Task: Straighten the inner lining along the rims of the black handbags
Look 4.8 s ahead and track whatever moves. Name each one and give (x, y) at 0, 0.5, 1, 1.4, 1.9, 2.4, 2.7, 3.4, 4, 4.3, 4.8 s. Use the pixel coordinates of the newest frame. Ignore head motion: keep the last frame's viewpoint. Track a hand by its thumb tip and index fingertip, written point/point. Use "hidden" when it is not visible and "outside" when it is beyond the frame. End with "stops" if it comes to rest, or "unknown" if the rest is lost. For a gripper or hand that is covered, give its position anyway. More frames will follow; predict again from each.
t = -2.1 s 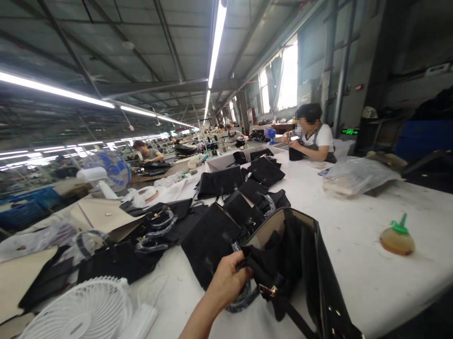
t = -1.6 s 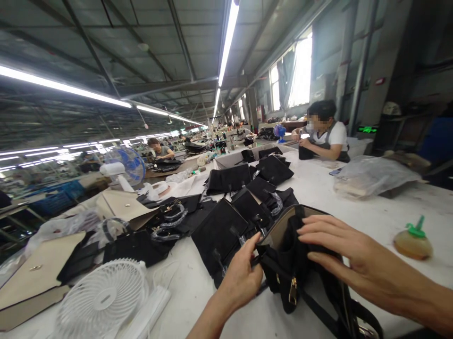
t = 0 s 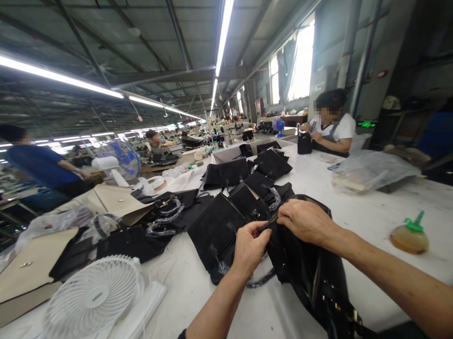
left hand: (273, 231)/(273, 224) (272, 230)/(272, 225) (273, 221)/(274, 219) (273, 221)/(276, 219) (274, 221)/(276, 219) (287, 219)/(284, 220) (282, 227)/(280, 232) (285, 232)/(293, 226) (296, 213)/(297, 220) (294, 214)/(293, 219) (298, 215)/(307, 213)
right hand: (281, 217)/(285, 223) (279, 215)/(284, 222) (284, 214)/(287, 219) (294, 206)/(296, 210) (292, 205)/(294, 208) (292, 206)/(292, 209) (307, 209)/(307, 211) (303, 206)/(297, 201) (302, 206)/(300, 209) (306, 207)/(300, 204) (316, 203)/(308, 201)

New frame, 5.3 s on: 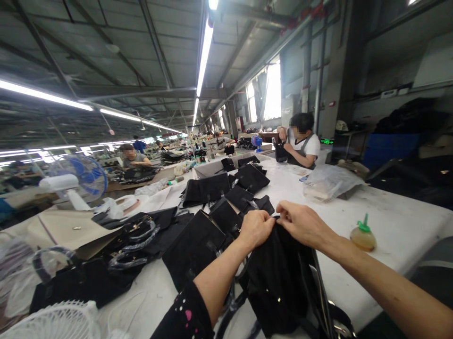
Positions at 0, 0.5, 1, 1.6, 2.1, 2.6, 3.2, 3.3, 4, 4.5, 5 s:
black handbag: (285, 275) (284, 257) (301, 261) (298, 261) (295, 260) (293, 254) (293, 256) (293, 254) stops
left hand: (271, 219)/(272, 226) (255, 217)/(255, 214) (279, 227)/(290, 219) (291, 227)/(287, 226) (292, 217)/(288, 218) (292, 213)/(289, 214) (292, 211)/(287, 213) (291, 211)/(286, 213) (287, 209)/(282, 211) (277, 208)/(276, 211) (274, 214)/(272, 207)
right hand: (284, 216)/(280, 214) (301, 270)/(305, 234) (330, 259)/(313, 241) (336, 272)/(317, 234) (322, 228)/(324, 225) (321, 219)/(322, 218) (320, 216)/(322, 220) (318, 215)/(319, 216) (301, 210)/(303, 212) (296, 209)/(299, 213) (286, 211)/(287, 214)

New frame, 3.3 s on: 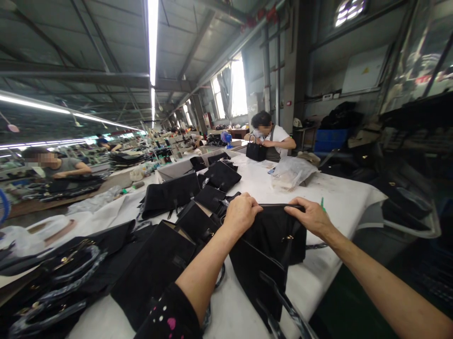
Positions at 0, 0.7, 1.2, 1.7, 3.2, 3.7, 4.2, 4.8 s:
left hand: (262, 208)/(258, 210) (258, 206)/(254, 209) (249, 206)/(247, 210) (245, 213)/(243, 207) (245, 211)/(243, 207) (238, 221)/(234, 211) (232, 220)/(231, 217) (232, 220)/(231, 218)
right hand: (286, 208)/(287, 208) (271, 205)/(273, 207) (267, 205)/(269, 208) (257, 208)/(258, 211) (259, 209)/(263, 213) (261, 207)/(257, 204) (250, 208)/(248, 206) (251, 211)/(253, 214)

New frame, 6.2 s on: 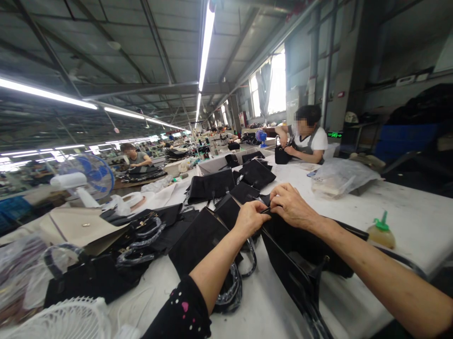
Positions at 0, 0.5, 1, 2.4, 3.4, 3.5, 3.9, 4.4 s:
black handbag: (303, 256) (307, 250) (307, 248) (307, 250) (300, 248) (301, 248) (299, 251) (304, 250)
left hand: (270, 217)/(269, 214) (273, 214)/(271, 209) (270, 209)/(271, 208) (270, 221)/(270, 210) (261, 214)/(262, 213) (262, 214)/(262, 213) (261, 215)/(260, 214) (270, 209)/(267, 209)
right hand: (272, 209)/(273, 211) (289, 201)/(288, 197) (290, 207)/(288, 203) (279, 205)/(277, 206) (272, 206)/(270, 208) (271, 209)/(266, 209) (269, 211)/(268, 211) (277, 207)/(274, 208)

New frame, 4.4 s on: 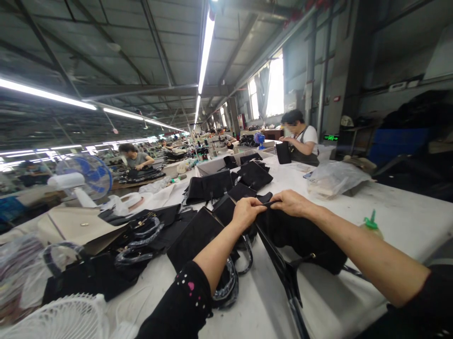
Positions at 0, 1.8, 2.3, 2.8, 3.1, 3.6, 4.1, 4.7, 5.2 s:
black handbag: (297, 247) (310, 235) (295, 243) (286, 274) (285, 277) (282, 288) (281, 289) (290, 278) (285, 281)
left hand: (266, 208)/(263, 208) (250, 247)/(246, 230) (254, 252)/(245, 232) (245, 267)/(249, 251) (246, 256)/(245, 248) (246, 258)/(245, 253) (246, 257)/(247, 256) (247, 245)/(248, 253) (248, 247)/(248, 255)

